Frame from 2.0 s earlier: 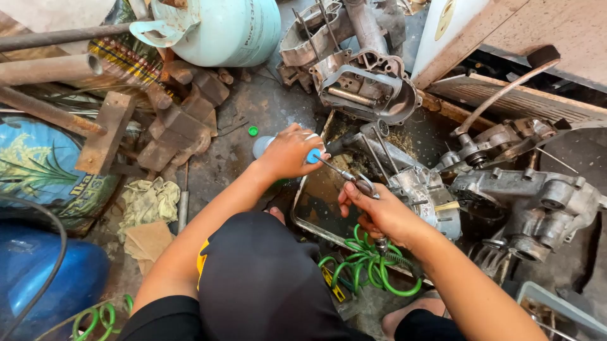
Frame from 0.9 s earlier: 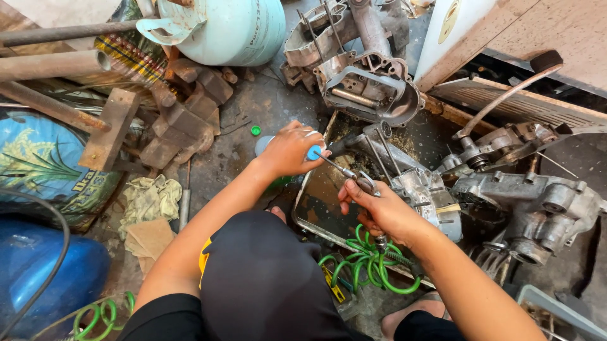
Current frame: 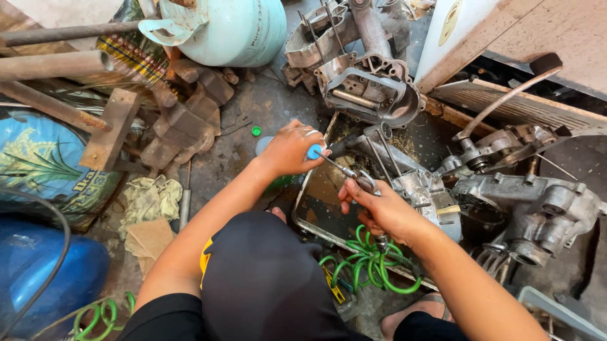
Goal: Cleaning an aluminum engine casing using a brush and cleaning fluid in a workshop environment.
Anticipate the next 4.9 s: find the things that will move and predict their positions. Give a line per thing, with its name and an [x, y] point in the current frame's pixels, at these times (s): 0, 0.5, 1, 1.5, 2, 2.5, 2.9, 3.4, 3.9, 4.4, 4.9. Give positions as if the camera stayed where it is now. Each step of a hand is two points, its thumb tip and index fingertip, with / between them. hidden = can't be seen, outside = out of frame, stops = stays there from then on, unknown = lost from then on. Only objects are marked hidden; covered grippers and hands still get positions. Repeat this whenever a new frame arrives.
clear plastic bottle with blue cap: [278, 148] [277, 147] [276, 146] [258, 127] [256, 126] [259, 127] [261, 132] [264, 137] stops
metal air blow gun with green coiled hose: [366, 184] [363, 181] [361, 181] [300, 178] [281, 199] [287, 207] [295, 208] stops
left hand: [323, 159]/[319, 146] [322, 155]/[316, 144] [320, 154]/[315, 143] [276, 98]/[257, 88] [266, 103]/[245, 97] [271, 116]/[244, 101] [274, 136]/[243, 106] [279, 125]/[239, 97] [373, 120]/[364, 99] [427, 192]/[408, 182] [422, 204]/[399, 180]
right hand: [346, 177]/[343, 198] [343, 174]/[340, 195] [343, 173]/[339, 192] [296, 160]/[305, 167] [265, 204]/[286, 194] [299, 216]/[301, 215] [315, 215]/[314, 214] [343, 224]/[345, 221] [443, 240]/[441, 245] [439, 214]/[434, 208] [458, 227]/[456, 229]

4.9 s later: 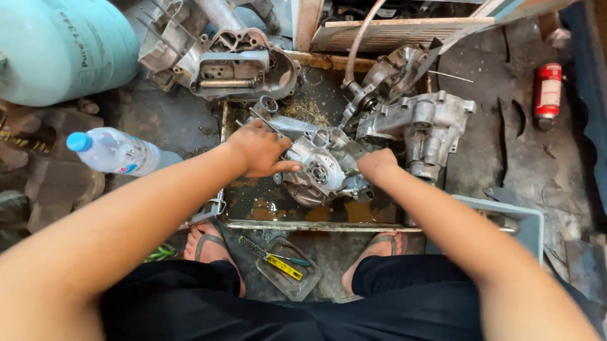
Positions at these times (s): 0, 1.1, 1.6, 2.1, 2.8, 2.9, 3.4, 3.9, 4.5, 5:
small brush with yellowish head and black-tipped handle: [355, 159] [336, 156] [335, 149] [326, 140] [337, 160] [346, 159] [340, 165] [346, 162] [347, 151] [346, 156]
left hand: [298, 169]/[279, 151] [299, 179]/[281, 158] stops
right hand: [370, 169]/[370, 172] [332, 153]/[333, 160] [335, 144]/[336, 150] [325, 141]/[322, 146] [338, 159]/[340, 169] [339, 158]/[343, 164] [341, 160]/[342, 170] [348, 149]/[342, 155] [350, 145]/[351, 151] [339, 163]/[341, 173]

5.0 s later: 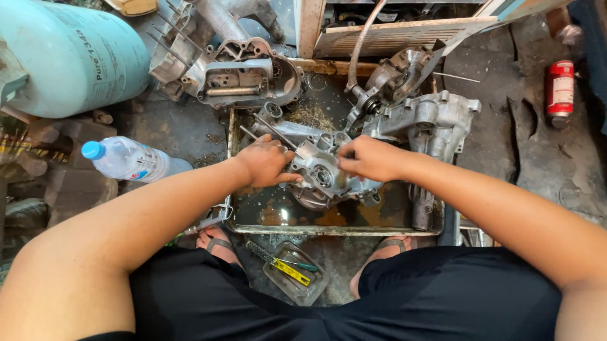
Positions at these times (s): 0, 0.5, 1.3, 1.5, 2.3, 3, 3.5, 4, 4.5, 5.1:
aluminum engine casing half with bearing and long studs: [326, 171] [327, 169] [332, 170] [333, 171] [328, 172] [329, 169] [329, 169] [328, 171] [328, 173] [313, 172]
small brush with yellowish head and black-tipped handle: [345, 154] [375, 143] [368, 220] [362, 220] [384, 185] [374, 182] [374, 184] [350, 159] [319, 150] [320, 176]
left hand: [299, 184]/[283, 164] [299, 183]/[283, 163] [300, 183]/[281, 164] [299, 184]/[280, 164] [308, 189]/[298, 161] [293, 137]/[279, 123] [298, 112]/[302, 113] [281, 164]/[273, 152] [280, 164]/[273, 158] [280, 165]/[270, 158]
right hand: [339, 163]/[342, 173] [370, 153]/[383, 158] [382, 239]/[373, 233] [375, 242]/[369, 235] [377, 200]/[371, 203] [367, 190]/[369, 190] [368, 191]/[371, 190] [346, 162]/[345, 161] [321, 145]/[321, 152] [314, 183]/[318, 181]

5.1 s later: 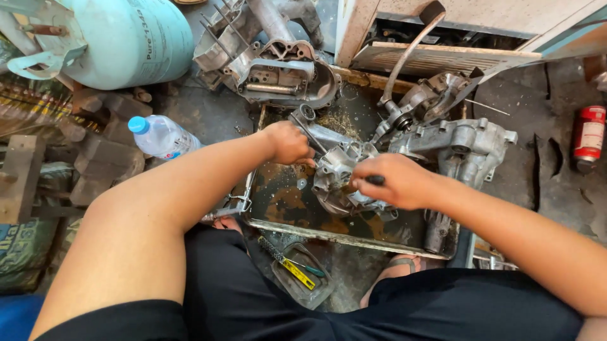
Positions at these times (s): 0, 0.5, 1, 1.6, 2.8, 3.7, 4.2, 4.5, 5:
aluminum engine casing half with bearing and long studs: [343, 177] [342, 179] [342, 180] [343, 181] [350, 185] [357, 184] stops
small brush with yellowish head and black-tipped handle: [360, 181] [341, 200] [341, 194] [344, 190] [351, 175] [374, 170] [377, 178] [376, 183] [383, 179]
right hand: [354, 186]/[357, 186] [337, 207]/[348, 202] [332, 198]/[346, 196] [336, 194]/[345, 192] [348, 175]/[347, 178] [372, 167]/[373, 169] [372, 174]/[370, 176] [375, 176]/[374, 186] [379, 172]/[379, 179]

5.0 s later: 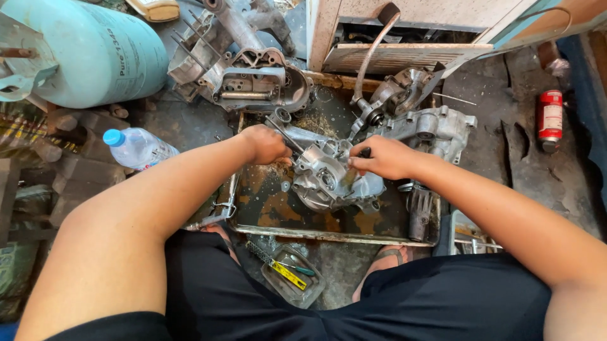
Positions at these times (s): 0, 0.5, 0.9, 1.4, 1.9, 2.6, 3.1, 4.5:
small brush with yellowish head and black-tipped handle: [354, 169] [358, 161] [353, 161] [338, 166] [335, 156] [330, 150] [323, 146] [329, 174]
right hand: [349, 162]/[350, 169] [354, 156]/[354, 165] [349, 154]/[349, 161] [337, 155]/[334, 164] [335, 150]/[331, 154] [329, 143]/[328, 153] [322, 152]/[329, 151] [324, 177]/[330, 175]

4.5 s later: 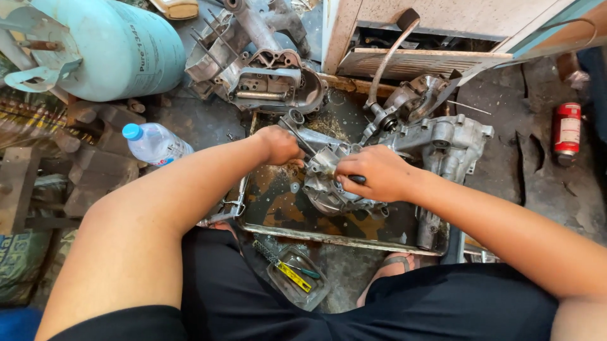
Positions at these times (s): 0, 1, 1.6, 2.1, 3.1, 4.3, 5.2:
aluminum engine casing half with bearing and long studs: [340, 179] [344, 180] [344, 181] [343, 181] [344, 181] [343, 180] [336, 191]
small brush with yellowish head and black-tipped handle: [343, 177] [359, 163] [360, 167] [358, 166] [354, 167] [351, 161] [360, 167]
left hand: [302, 166]/[293, 160] [302, 167]/[293, 161] [300, 166]/[293, 161] [300, 166]/[293, 160] [301, 166]/[293, 160] [300, 166]/[293, 161] [287, 194]/[273, 182]
right hand: [338, 180]/[344, 179] [363, 156]/[357, 164] [359, 160]/[359, 165] [354, 166]/[352, 170] [353, 160]/[351, 168] [349, 162]/[354, 165] [366, 158]/[359, 164]

